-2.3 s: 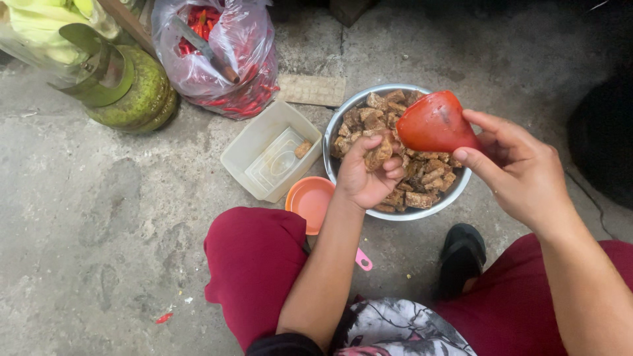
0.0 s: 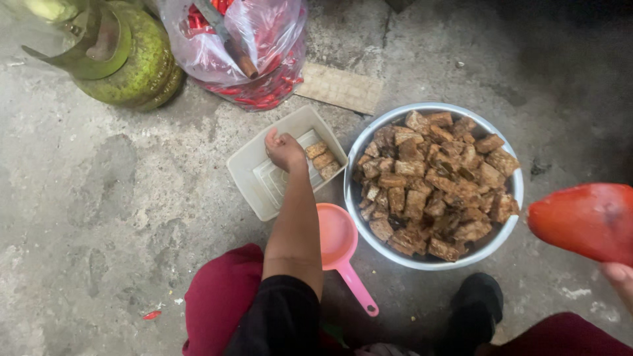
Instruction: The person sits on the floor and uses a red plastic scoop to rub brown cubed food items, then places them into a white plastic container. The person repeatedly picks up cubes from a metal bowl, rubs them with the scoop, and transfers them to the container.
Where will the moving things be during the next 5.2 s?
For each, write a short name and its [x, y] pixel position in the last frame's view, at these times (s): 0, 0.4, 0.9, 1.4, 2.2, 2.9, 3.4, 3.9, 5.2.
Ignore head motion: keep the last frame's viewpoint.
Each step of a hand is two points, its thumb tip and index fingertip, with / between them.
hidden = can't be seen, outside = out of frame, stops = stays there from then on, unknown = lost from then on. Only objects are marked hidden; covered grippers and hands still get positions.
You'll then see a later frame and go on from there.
red plastic scoop: [584, 222] outside outside [528, 213] [451, 231] [492, 203] [471, 214] [475, 222] [451, 223]
brown tempeh cube: hidden hidden [402, 183] [421, 186] [403, 211] [412, 200] [410, 209] [427, 242] [407, 218]
left hand: [288, 135]/[279, 128] [410, 206]/[416, 175] [409, 202]/[395, 175] [392, 164]/[434, 154] [372, 179]/[422, 169] [370, 184]/[412, 169] [367, 182]/[422, 176] [399, 243]/[424, 152] [371, 184]/[422, 171]
right hand: [592, 254]/[621, 219] outside outside [548, 262]/[579, 216] [491, 260]/[503, 222] [500, 254]/[509, 215] [509, 254]/[518, 215] [508, 266]/[518, 220] [484, 257]/[500, 216]

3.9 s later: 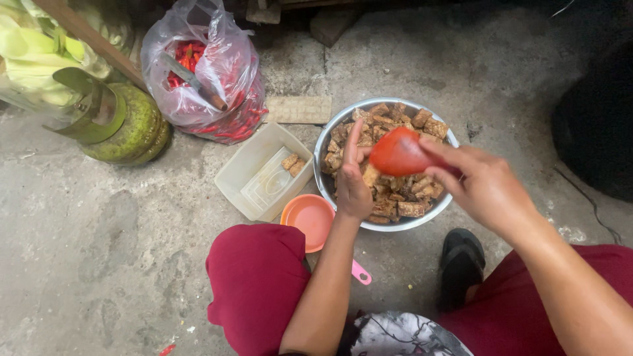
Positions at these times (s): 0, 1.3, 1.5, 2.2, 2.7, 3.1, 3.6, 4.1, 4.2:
red plastic scoop: [400, 152] [387, 160] [402, 141] [428, 114] [432, 117] [416, 129] [393, 155] [434, 123] [446, 114]
brown tempeh cube: [371, 175] [366, 179] [366, 170] [369, 158] [366, 155] [363, 160] [364, 172] [387, 161] [369, 141]
left hand: [343, 169]/[355, 118] [331, 159]/[365, 140] [330, 158]/[363, 142] [362, 149]/[360, 131] [357, 150]/[361, 130] [350, 147]/[374, 129] [357, 149]/[372, 131] [374, 149]/[387, 138] [362, 130]/[376, 128]
right hand: [431, 176]/[426, 141] [417, 178]/[415, 144] [421, 169]/[421, 134] [444, 143]/[453, 110] [450, 146]/[460, 110] [437, 160]/[445, 125] [425, 171]/[422, 136] [453, 148]/[455, 116] [472, 142]/[481, 107]

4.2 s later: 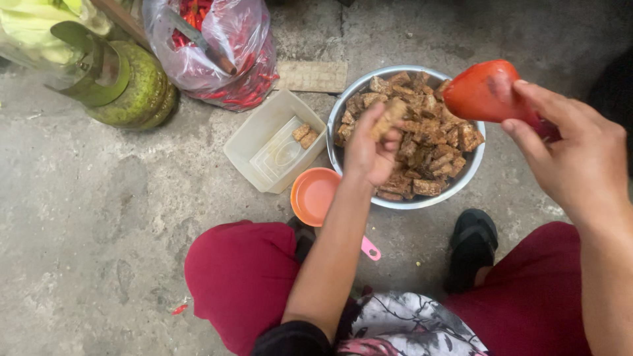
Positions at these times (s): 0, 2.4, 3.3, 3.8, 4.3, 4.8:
red plastic scoop: [482, 92] hidden [501, 86] [416, 147] [428, 124] [438, 109]
brown tempeh cube: [388, 119] [299, 129] stops
brown tempeh cube: hidden hidden [400, 129] [382, 162] [380, 155] [388, 151]
left hand: [381, 105]/[396, 104] [345, 153]/[347, 152] [386, 138]/[395, 117] [348, 129]/[392, 122] [333, 137]/[370, 123] [338, 134]/[390, 124]

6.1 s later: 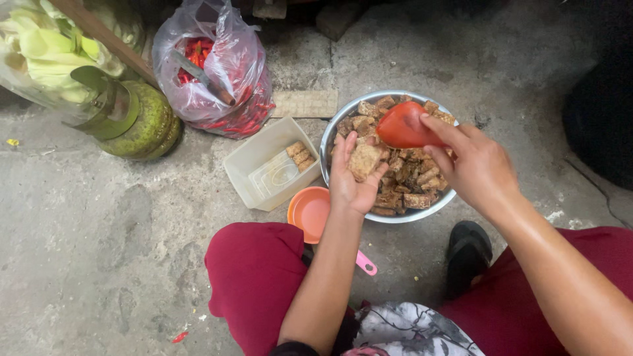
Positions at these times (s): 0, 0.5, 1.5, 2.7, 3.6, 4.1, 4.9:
red plastic scoop: [405, 126] [407, 115] [394, 133] [376, 143] [434, 102] [479, 109] [483, 111]
brown tempeh cube: [364, 160] [367, 153] [362, 161] [357, 166] [367, 146] [305, 158] [299, 152]
left hand: [342, 146]/[357, 135] [358, 146]/[368, 135] [355, 154]/[366, 142] [346, 144]/[357, 126] [347, 133]/[364, 130] [303, 157]/[301, 155] [302, 155]/[297, 150]
right hand: [427, 153]/[424, 119] [424, 148]/[423, 111] [414, 158]/[409, 125] [405, 161]/[399, 128] [451, 132]/[455, 97] [490, 139]/[499, 111] [500, 138]/[512, 105]

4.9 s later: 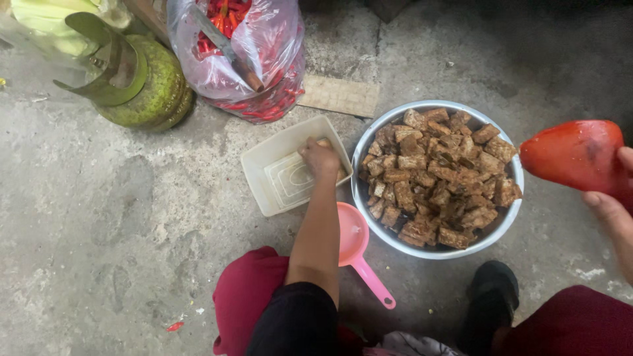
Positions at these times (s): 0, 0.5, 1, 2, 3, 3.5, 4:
red plastic scoop: [574, 155] outside [588, 184] [471, 193] [486, 179] [461, 193] [458, 194]
brown tempeh cube: hidden hidden [402, 151] [416, 198] [414, 179] [413, 193] [412, 195]
left hand: [325, 148]/[320, 141] [409, 148]/[405, 139] [404, 151]/[402, 134] [382, 166]/[426, 156] [404, 164]/[425, 146] [404, 167]/[416, 143] [373, 167]/[422, 152]
right hand: [588, 194]/[618, 157] outside [604, 232]/outside [492, 224]/[504, 184] [505, 222]/[521, 179] [493, 223]/[504, 184] [493, 223]/[504, 182]

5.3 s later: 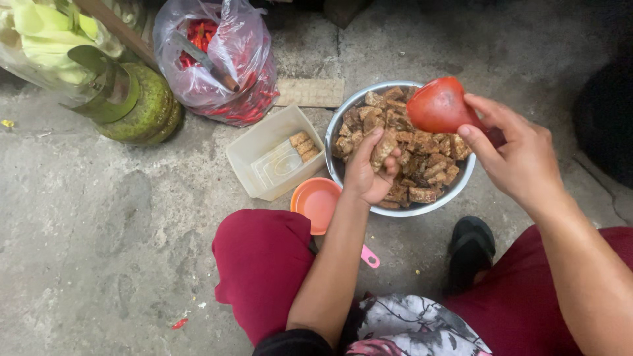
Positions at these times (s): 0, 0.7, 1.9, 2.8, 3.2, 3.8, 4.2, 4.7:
red plastic scoop: [437, 106] [448, 120] [476, 140] [422, 126] [406, 149] [427, 127] [428, 132] [447, 119]
brown tempeh cube: [383, 148] [316, 120] hidden hidden hidden hidden hidden hidden
brown tempeh cube: hidden hidden hidden [380, 153] [374, 169] [391, 157] [393, 162] [386, 158]
left hand: [377, 132]/[385, 133] [313, 118]/[315, 118] [363, 146]/[345, 145] [360, 130]/[385, 126] [341, 142]/[381, 134] [345, 140]/[388, 126] [373, 161]/[377, 106] [342, 137]/[372, 107]
right hand: [459, 134]/[466, 99] [470, 143]/[479, 108] [501, 164]/[510, 131] [441, 153]/[446, 118] [436, 162]/[435, 127] [445, 151]/[446, 117] [443, 159]/[446, 126] [449, 150]/[451, 118]

